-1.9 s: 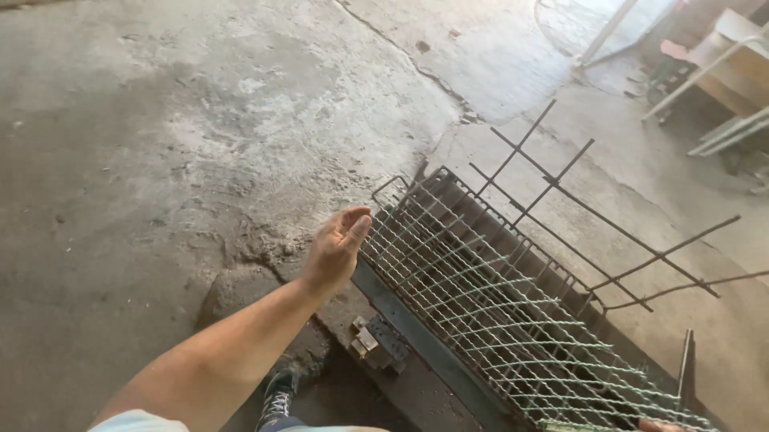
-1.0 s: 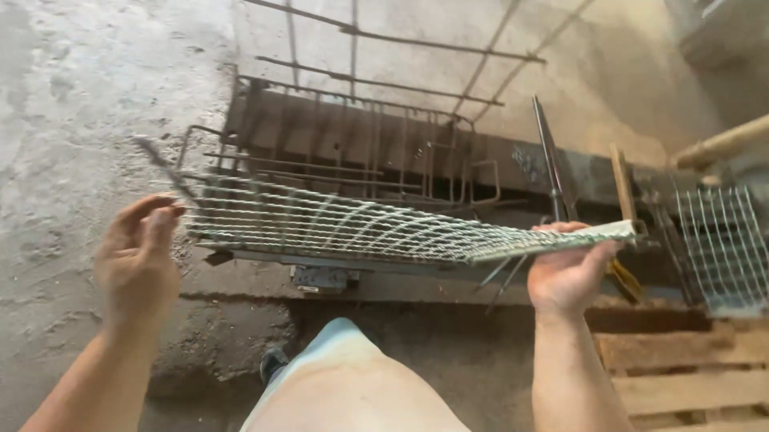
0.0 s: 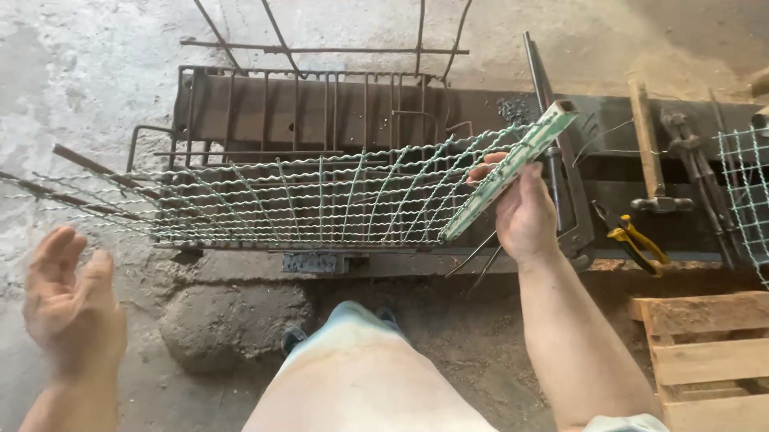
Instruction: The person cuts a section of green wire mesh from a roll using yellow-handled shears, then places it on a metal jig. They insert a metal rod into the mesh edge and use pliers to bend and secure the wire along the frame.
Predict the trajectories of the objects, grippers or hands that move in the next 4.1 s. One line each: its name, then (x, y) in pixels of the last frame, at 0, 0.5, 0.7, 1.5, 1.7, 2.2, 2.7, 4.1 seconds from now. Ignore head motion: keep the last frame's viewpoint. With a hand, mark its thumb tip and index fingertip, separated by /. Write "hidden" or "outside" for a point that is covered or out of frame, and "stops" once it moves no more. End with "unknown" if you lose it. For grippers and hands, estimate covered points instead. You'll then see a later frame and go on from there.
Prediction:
short rusty metal rod: hidden hidden hidden hidden (526, 172) (677, 236) (308, 342) (471, 208)
left hand: (100, 256)/(67, 231) (168, 309)/(155, 286) (204, 330)/(197, 311) (253, 362)/(254, 348) (264, 361)/(266, 348) (284, 352)/(290, 339) (271, 385)/(288, 338) (477, 236)/(463, 235)
right hand: (535, 166)/(490, 162) (512, 181)/(493, 161) (507, 193)/(485, 163) (519, 172)/(510, 184) (532, 178)/(532, 173) (639, 271)/(626, 264) (331, 367)/(325, 358) (469, 326)/(461, 309)

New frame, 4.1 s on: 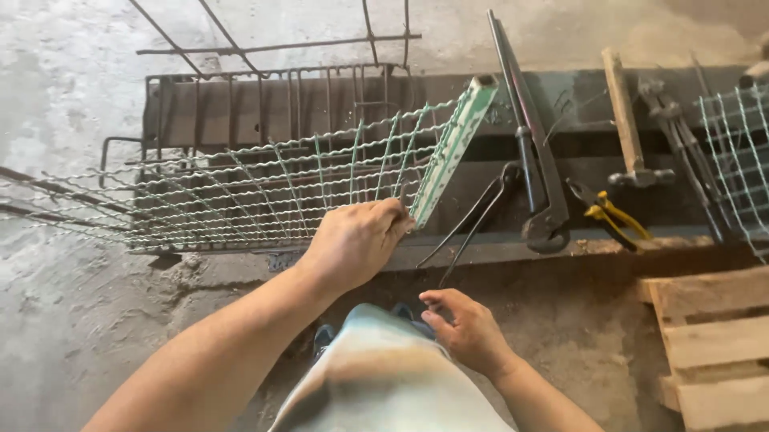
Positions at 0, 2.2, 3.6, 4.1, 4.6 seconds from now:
short rusty metal rod: (406, 194) (389, 174) hidden hidden (222, 373)
left hand: (412, 223)/(401, 223) (391, 212)/(383, 208) unknown

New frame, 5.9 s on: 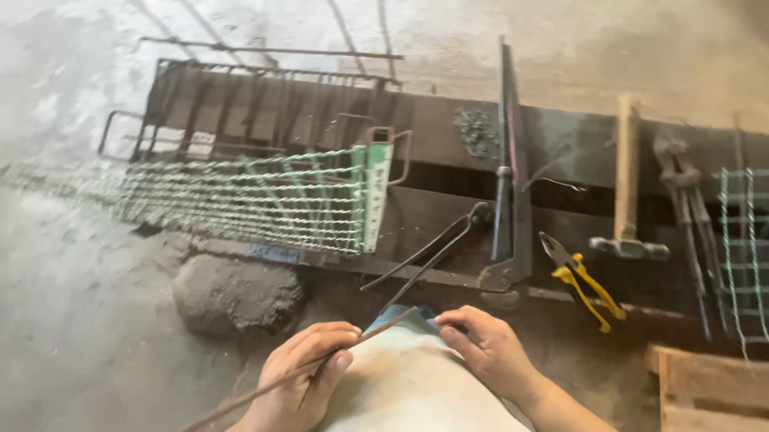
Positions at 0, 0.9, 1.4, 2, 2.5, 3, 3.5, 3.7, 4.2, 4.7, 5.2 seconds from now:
large green wire mesh panel with square tube edge: (234, 202) (234, 202) (234, 202) (229, 197) (223, 194) (231, 199) (227, 202) (228, 204) (229, 193) (228, 190) (246, 190)
short rusty metal rod: (300, 371) (254, 330) (233, 356) (190, 333) (191, 323) (205, 322) (207, 319) (207, 320) (210, 321) (266, 287) (346, 246)
left hand: (345, 353)/(354, 340) (303, 317)/(302, 316) (286, 340)/(283, 341) (224, 324)/(224, 326) (224, 312)/(226, 315) (240, 310)/(236, 315) (242, 308)/(242, 308) (242, 308)/(243, 311) (244, 311)/(246, 312) (284, 297)/(275, 295) (336, 262)/(330, 261)
right hand: (445, 330)/(435, 323) (422, 342)/(416, 330) (382, 246)/(399, 189) (324, 229)/(330, 214) (321, 231)/(325, 219) (334, 236)/(335, 220) (338, 244)/(338, 226) (340, 245)/(340, 226) (336, 234)/(343, 220) (340, 233)/(342, 214) (353, 251)/(352, 226)

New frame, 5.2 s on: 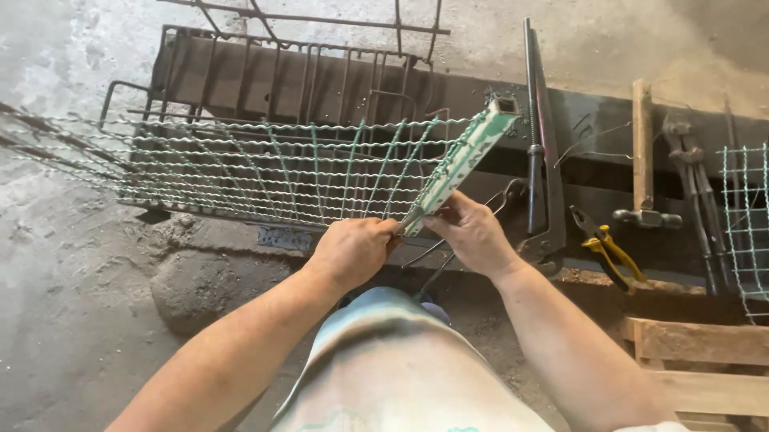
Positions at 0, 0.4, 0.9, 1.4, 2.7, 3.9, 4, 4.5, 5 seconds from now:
large green wire mesh panel with square tube edge: (282, 170) (281, 169) (280, 166) (279, 163) (301, 180) stops
short rusty metal rod: (406, 221) (419, 201) (408, 190) (394, 192) (289, 301) (712, 125) (693, 128) outside outside
thin bent tie wire: (595, 134) (595, 134) (595, 134) (595, 134) (595, 134) (595, 134) (595, 134) (595, 134) (613, 147)
left hand: (396, 238)/(390, 237) (398, 229)/(390, 227) (400, 226)/(394, 222) (395, 223)/(393, 222) (353, 306)/(354, 303) (504, 202)/(507, 177) (501, 199)/(503, 176) (625, 187)/(612, 151) (650, 176)/(646, 173)
right hand: (425, 222)/(423, 197) (424, 227)/(417, 199) (420, 228)/(414, 200) (424, 230)/(421, 201) (427, 331)/(423, 323) (655, 305)/(640, 299) (668, 308)/(653, 303) (731, 308)/(709, 298) (748, 268)/(766, 249)

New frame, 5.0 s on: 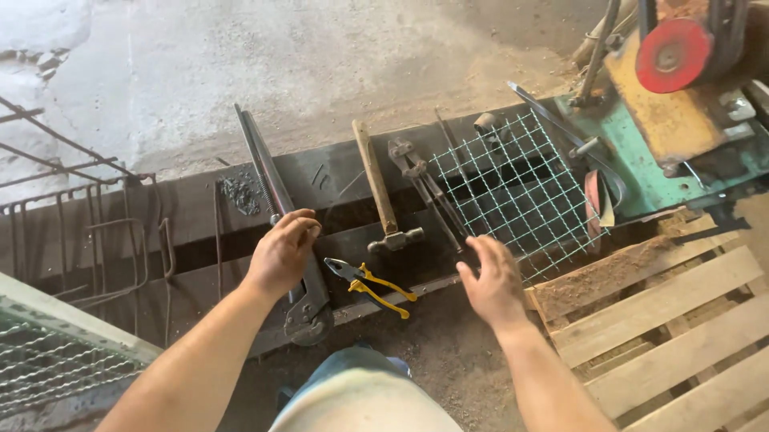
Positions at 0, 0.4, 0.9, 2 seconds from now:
thin bent tie wire: (342, 192) (305, 177) (293, 179) (301, 234)
small green wire mesh piece: (514, 198) (516, 191) (533, 183) (508, 193)
left hand: (319, 231)/(320, 228) (292, 214)/(295, 207) (239, 235)/(246, 222) (235, 318)/(243, 304)
right hand: (459, 266)/(465, 244) (474, 254)/(474, 229) (492, 235)/(493, 215) (482, 249)/(473, 224)

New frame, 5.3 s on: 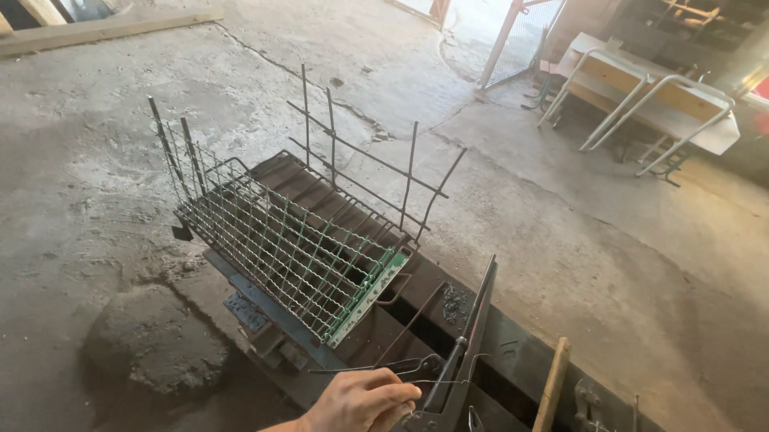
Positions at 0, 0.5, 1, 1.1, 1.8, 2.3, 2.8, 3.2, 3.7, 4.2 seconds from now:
thin bent tie wire: (451, 382) (420, 375) (405, 395) (393, 395) outside outside outside outside outside outside
left hand: (410, 400)/(419, 394) (397, 382)/(407, 371) (370, 398)/(385, 390) (347, 400)/(361, 389) outside/(78, 425) outside outside outside outside outside

